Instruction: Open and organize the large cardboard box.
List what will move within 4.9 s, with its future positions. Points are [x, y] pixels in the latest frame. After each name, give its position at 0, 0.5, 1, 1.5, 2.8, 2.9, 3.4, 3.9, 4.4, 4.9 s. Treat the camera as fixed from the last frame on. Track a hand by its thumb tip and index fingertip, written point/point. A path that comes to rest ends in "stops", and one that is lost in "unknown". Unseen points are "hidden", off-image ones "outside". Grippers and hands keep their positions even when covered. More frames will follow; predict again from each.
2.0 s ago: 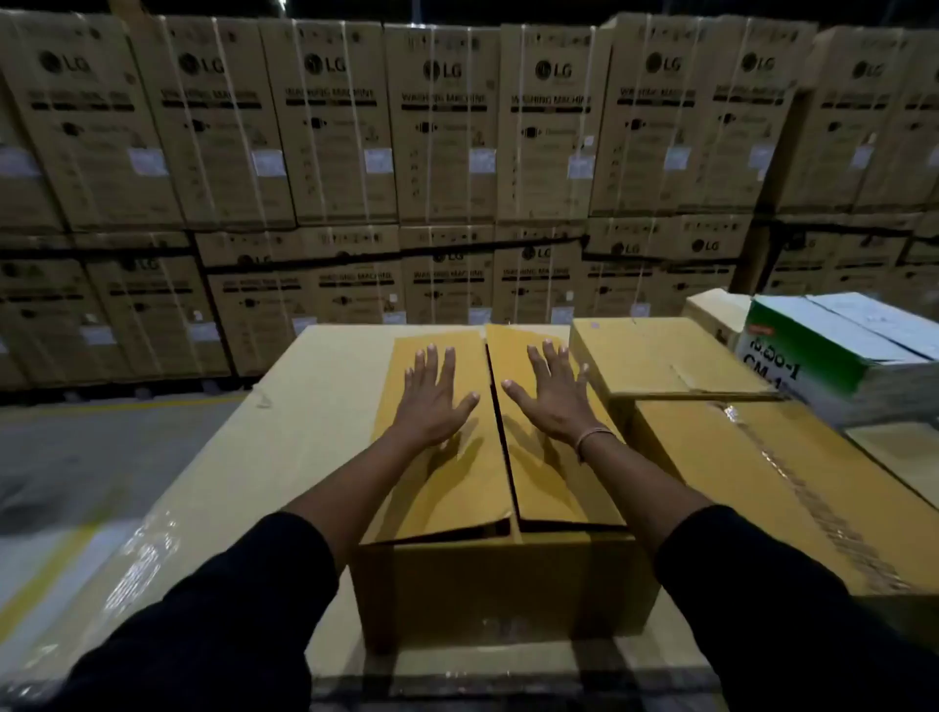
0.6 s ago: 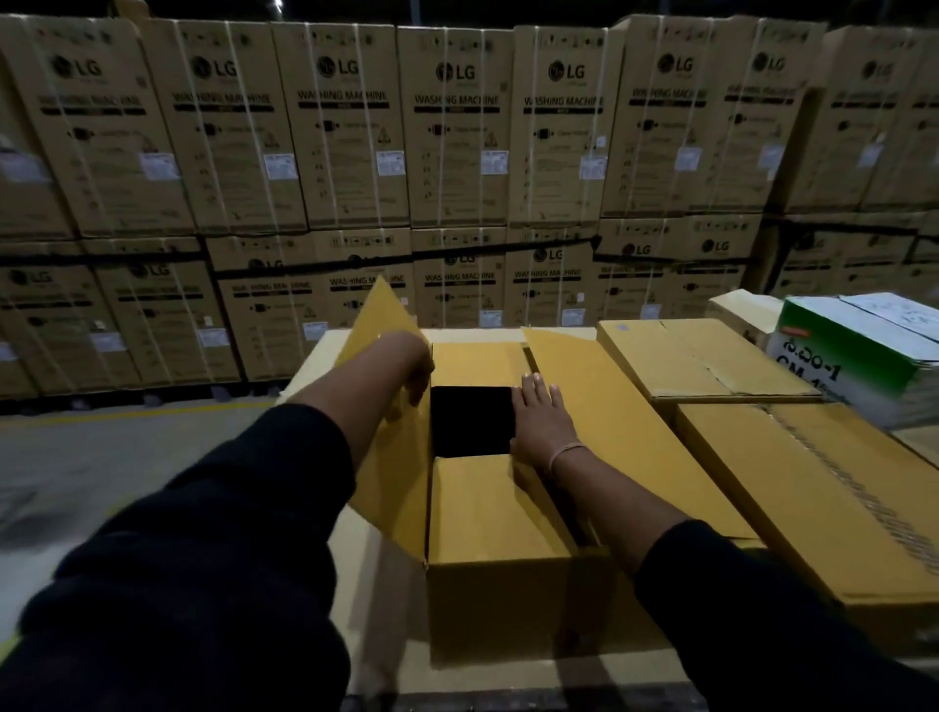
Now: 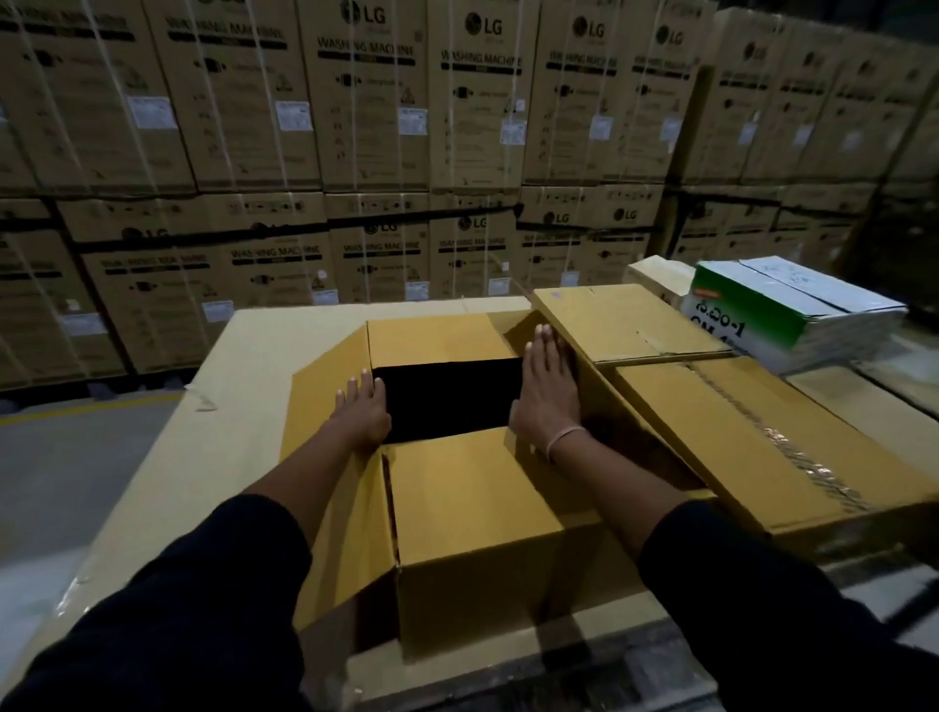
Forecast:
large yellow cardboard box: [484, 470] [504, 471] [476, 458] [472, 435] [528, 478] [531, 487] [506, 480] [486, 478] [461, 497] [459, 510]
left hand: [385, 414]/[376, 379] [425, 405]/[434, 364] [440, 323]/[435, 299] [457, 330]/[445, 299] [541, 343]/[530, 352] [574, 338]/[555, 366] [510, 508]/[488, 475] [384, 529]/[386, 496] [340, 554]/[342, 490] [338, 582]/[333, 510]
right hand: [515, 390]/[536, 340] [598, 379]/[617, 342] [570, 364]/[580, 340] [566, 361]/[577, 335] [607, 318]/[616, 350] [635, 329]/[647, 362] [625, 512]/[627, 474] [626, 501]/[632, 445] [616, 503]/[599, 449] [611, 517]/[600, 455]

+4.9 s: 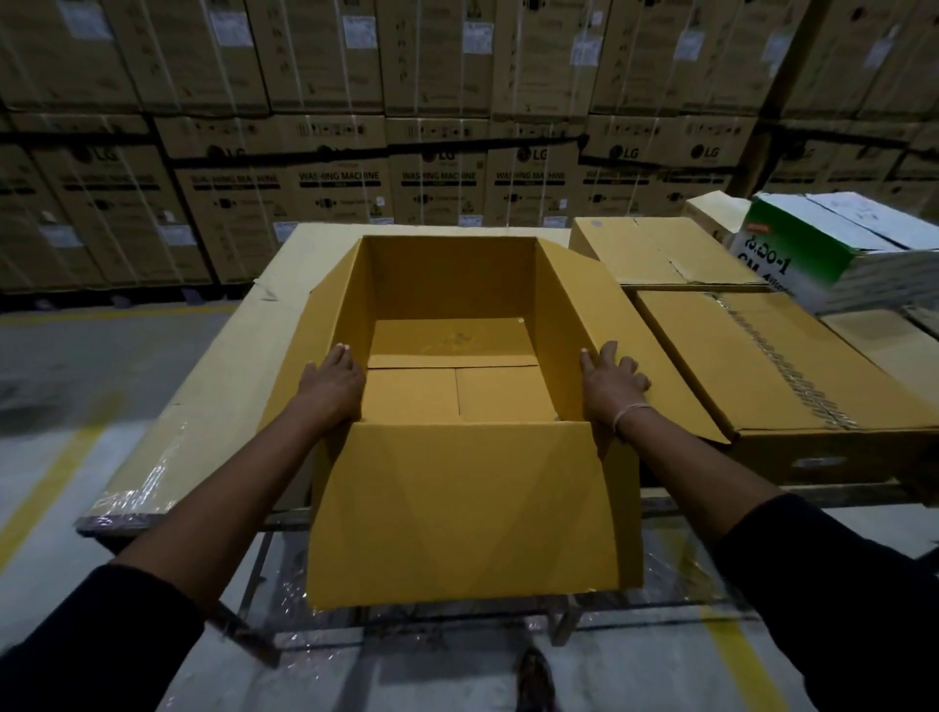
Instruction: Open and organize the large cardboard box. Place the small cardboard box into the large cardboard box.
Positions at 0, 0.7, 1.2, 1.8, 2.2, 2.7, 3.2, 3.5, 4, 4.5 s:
large yellow cardboard box: [467, 396] [452, 400] [484, 395] [486, 402] [530, 286] stops
small tan cardboard box: [663, 258] [663, 258] [663, 258] [663, 258] [663, 258] [663, 258] [664, 256] [666, 251] [681, 175] [652, 134]
left hand: [351, 410]/[352, 360] [337, 374]/[338, 360] [378, 361]/[384, 343] [405, 361]/[405, 307] [573, 294]/[559, 260] [660, 266]/[637, 247] [645, 266]/[608, 256] [654, 246]/[615, 240] [659, 171]/[622, 148] [610, 140]/[564, 109]
right hand: [588, 399]/[589, 348] [581, 368]/[569, 320] [607, 369]/[604, 321] [604, 364]/[610, 308] [641, 284]/[657, 269] [733, 266]/[751, 258] [720, 262]/[743, 269] [728, 241]/[742, 259] [755, 167]/[768, 187] [740, 136]/[761, 148]

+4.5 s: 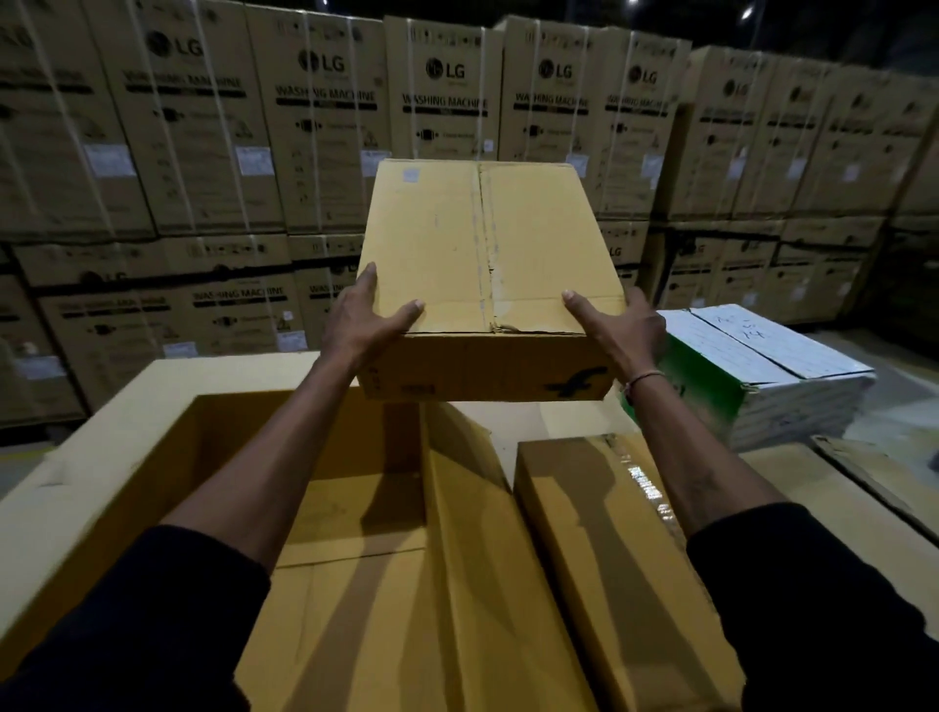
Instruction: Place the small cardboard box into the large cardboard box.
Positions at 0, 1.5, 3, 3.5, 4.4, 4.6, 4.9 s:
small tan cardboard box: [489, 279] [289, 559] [280, 559] [269, 563] [292, 556] [297, 553] [311, 568]
left hand: [419, 300]/[366, 263] [143, 676]/[95, 586] [157, 574]/[177, 545] [3, 598]/[19, 536] [80, 586]/[100, 504] [135, 567]/[159, 511] [228, 598]/[265, 552]
right hand: [571, 291]/[605, 298] [320, 644]/[381, 651] [270, 690]/[382, 575] [217, 676]/[352, 574] [411, 485]/[427, 446] [402, 493]/[418, 467] [392, 500]/[407, 464]

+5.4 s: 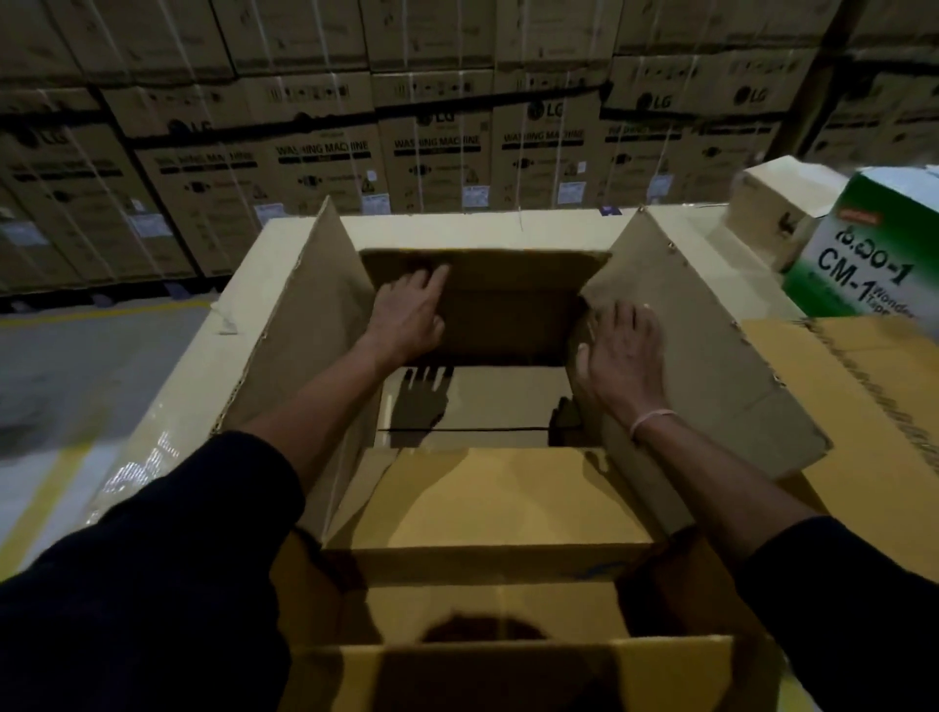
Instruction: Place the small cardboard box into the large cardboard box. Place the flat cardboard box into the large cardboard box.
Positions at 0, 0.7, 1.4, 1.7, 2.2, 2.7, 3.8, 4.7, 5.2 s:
flat cardboard box with printed tape: [858, 426] [858, 426] [858, 426] [858, 426] [858, 426] [858, 426] [858, 426] [858, 426] [884, 464]
left hand: [439, 317]/[444, 264] [416, 300]/[429, 245] [362, 373]/[387, 314] [344, 408]/[368, 333] [295, 383]/[283, 353] [292, 391]/[273, 352] [501, 360]/[477, 273] outside [917, 476]/[848, 409]
right hand: [586, 347]/[604, 320] [545, 389]/[554, 424] [635, 583]/[605, 479] [602, 507]/[619, 398] [687, 396]/[712, 358] [683, 408]/[718, 348] [606, 348]/[666, 269] outside outside

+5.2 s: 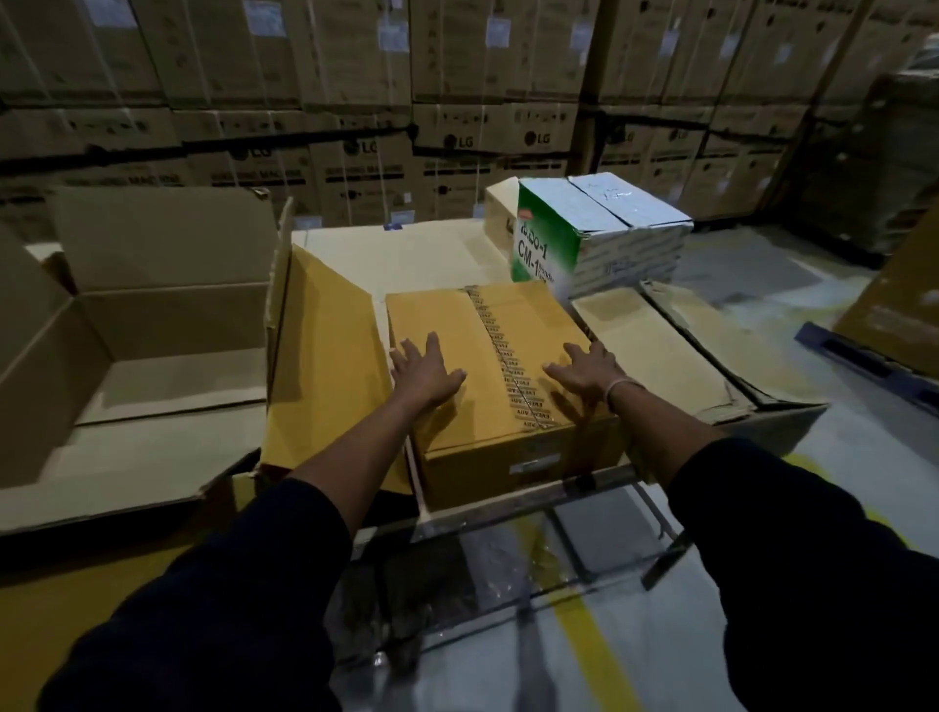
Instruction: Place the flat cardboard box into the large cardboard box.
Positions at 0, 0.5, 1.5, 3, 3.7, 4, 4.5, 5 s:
flat cardboard box with printed tape: [506, 382] [507, 378] [515, 190] outside [89, 335] [117, 362] [133, 379] [131, 380]
left hand: [464, 372]/[429, 333] [465, 372]/[425, 357] [466, 179]/[405, 134] outside outside [39, 358]/[12, 338] [82, 389]/[80, 363] [126, 393]/[149, 356]
right hand: [547, 366]/[571, 346] [543, 365]/[567, 342] [564, 184]/[601, 157] [38, 124]/[112, 71] [130, 313]/[197, 289] [148, 353]/[217, 326] [156, 393]/[223, 356] [156, 392]/[215, 354]

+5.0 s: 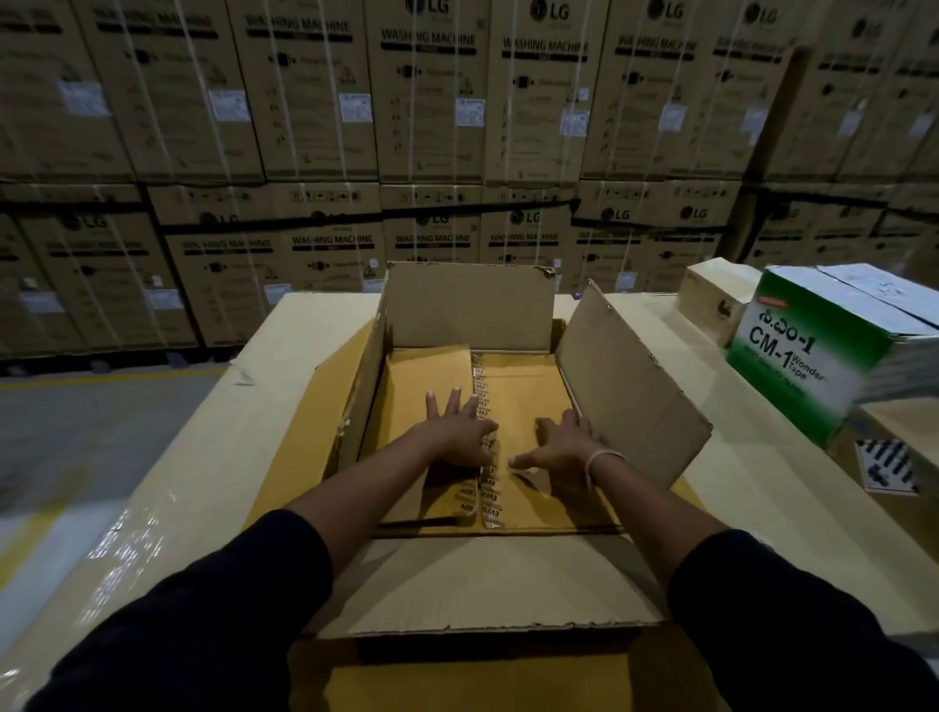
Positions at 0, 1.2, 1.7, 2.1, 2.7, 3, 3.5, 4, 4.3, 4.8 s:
flat cardboard box with printed tape: [481, 445] [482, 444] [487, 444] [489, 448] [495, 429] [487, 428] [482, 461] stops
left hand: [489, 459]/[491, 423] [360, 408]/[372, 391] [479, 452]/[477, 443] [473, 409]/[475, 358] [454, 330]/[465, 291] [432, 340]/[444, 307] [383, 424]/[404, 385] [371, 454]/[368, 401] [367, 453]/[361, 403] [406, 440]/[409, 385]
right hand: [512, 462]/[539, 427] [590, 395]/[602, 395] [571, 420]/[585, 408] [569, 410]/[576, 396] [527, 433]/[544, 445] [550, 362]/[558, 400] [592, 542]/[577, 468] [619, 445]/[627, 397] [613, 456]/[623, 394] [595, 429]/[602, 389]

